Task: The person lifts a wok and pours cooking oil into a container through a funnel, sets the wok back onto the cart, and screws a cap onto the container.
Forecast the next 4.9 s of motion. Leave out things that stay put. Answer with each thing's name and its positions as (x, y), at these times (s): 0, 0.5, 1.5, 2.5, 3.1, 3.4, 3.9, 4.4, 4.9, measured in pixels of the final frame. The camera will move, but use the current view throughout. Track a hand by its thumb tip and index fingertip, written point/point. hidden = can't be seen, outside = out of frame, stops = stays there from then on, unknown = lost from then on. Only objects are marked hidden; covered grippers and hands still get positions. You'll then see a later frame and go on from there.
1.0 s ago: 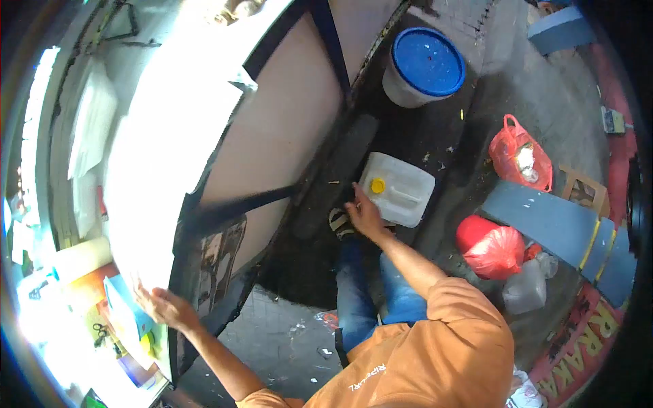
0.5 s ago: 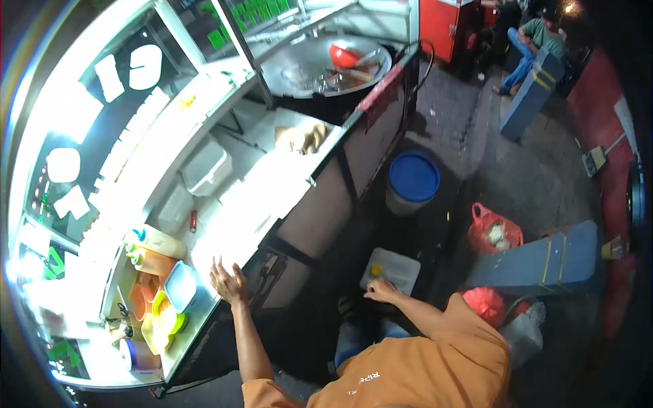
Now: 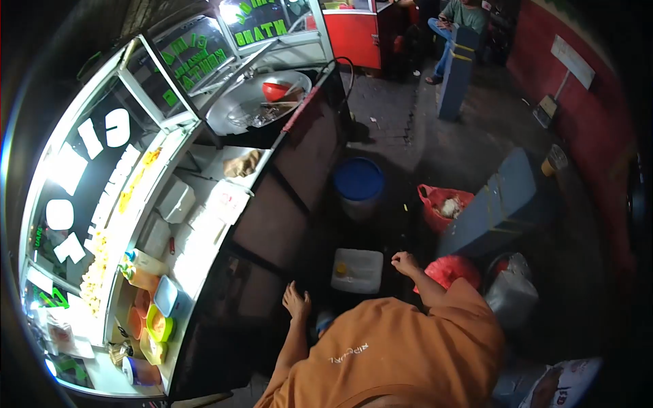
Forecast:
left hand: (304, 293)/(290, 283) (310, 307)/(297, 301) (317, 307)/(308, 305) (319, 310)/(311, 306) (321, 312)/(314, 309) (319, 310)/(314, 309) (321, 313)/(317, 311) (324, 307)/(318, 306) (324, 315)/(318, 314)
right hand: (393, 263)/(393, 259) (416, 289)/(422, 294) (462, 210)/(472, 197) (529, 172)/(529, 172) stops

